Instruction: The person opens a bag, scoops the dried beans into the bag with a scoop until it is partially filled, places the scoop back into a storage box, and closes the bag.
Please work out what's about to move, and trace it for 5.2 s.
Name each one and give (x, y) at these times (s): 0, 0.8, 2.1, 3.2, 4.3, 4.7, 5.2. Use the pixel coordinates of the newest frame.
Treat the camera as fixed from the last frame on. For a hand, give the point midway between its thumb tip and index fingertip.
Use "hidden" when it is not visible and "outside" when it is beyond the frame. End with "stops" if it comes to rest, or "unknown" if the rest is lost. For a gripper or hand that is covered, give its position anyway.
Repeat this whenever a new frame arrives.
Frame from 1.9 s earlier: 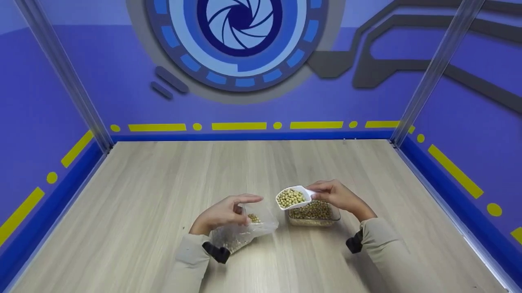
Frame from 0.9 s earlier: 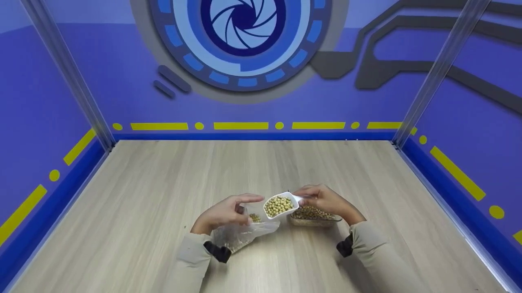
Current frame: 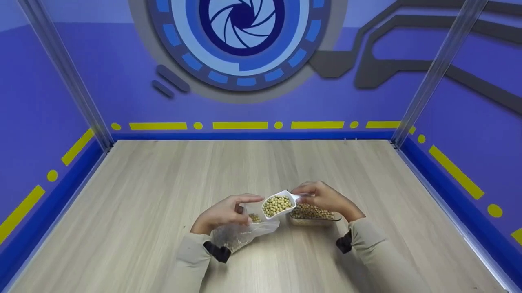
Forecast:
white plastic scoop: (280, 204) (280, 204) (280, 204) (284, 201) (316, 195) (329, 198) (333, 200)
left hand: (260, 213) (259, 212) (260, 213) (260, 213) (251, 204) stops
right hand: (297, 201) (296, 200) (294, 198) (299, 197) (332, 193) (344, 195) (346, 196)

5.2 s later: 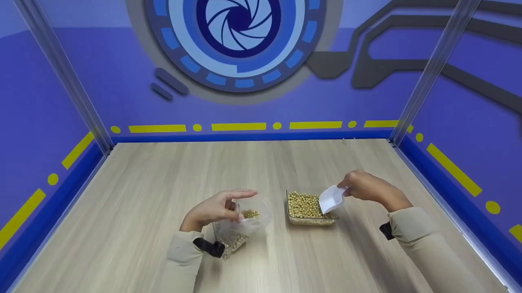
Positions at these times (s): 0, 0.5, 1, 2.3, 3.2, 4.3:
white plastic scoop: (331, 199) (327, 201) (326, 204) (316, 204) (313, 204) (309, 205)
right hand: (344, 195) (339, 197) (336, 200) (329, 203) (325, 204) (320, 203)

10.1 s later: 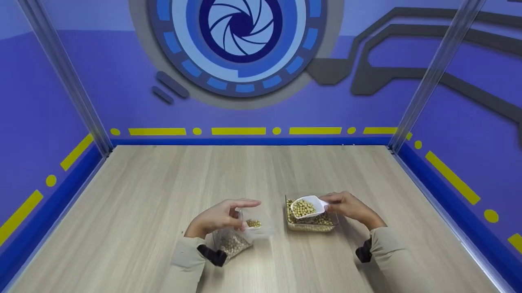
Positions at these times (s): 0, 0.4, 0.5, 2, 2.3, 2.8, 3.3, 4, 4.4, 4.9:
white plastic scoop: (309, 207) (310, 202) (310, 201) (279, 206) stops
right hand: (321, 207) (323, 203) (323, 203) (295, 204) stops

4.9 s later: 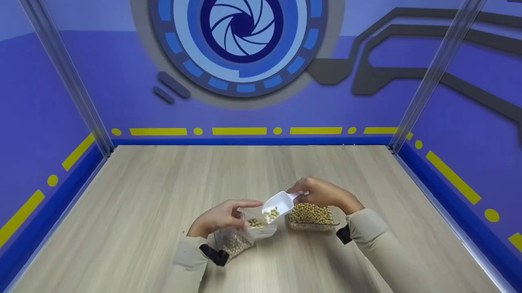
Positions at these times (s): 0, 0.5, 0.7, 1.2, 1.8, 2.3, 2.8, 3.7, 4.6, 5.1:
white plastic scoop: (279, 206) (279, 205) (280, 204) (303, 196) (326, 198) (329, 204) (331, 204) (332, 203) (331, 206) (329, 209)
right hand: (294, 201) (293, 200) (294, 199) (318, 194) (339, 194) (340, 200) (342, 199) (344, 199) (341, 199) (338, 203)

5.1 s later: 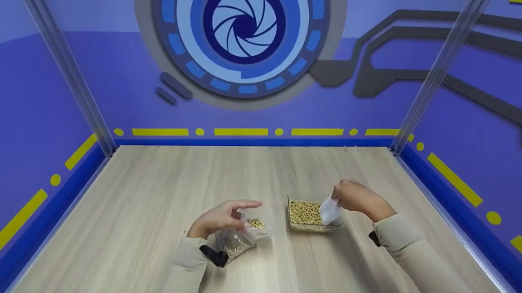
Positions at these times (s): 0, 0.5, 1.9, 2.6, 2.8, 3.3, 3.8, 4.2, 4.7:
white plastic scoop: (330, 210) (327, 212) (316, 212) (311, 212) stops
right hand: (339, 204) (338, 207) (330, 213) (324, 211) stops

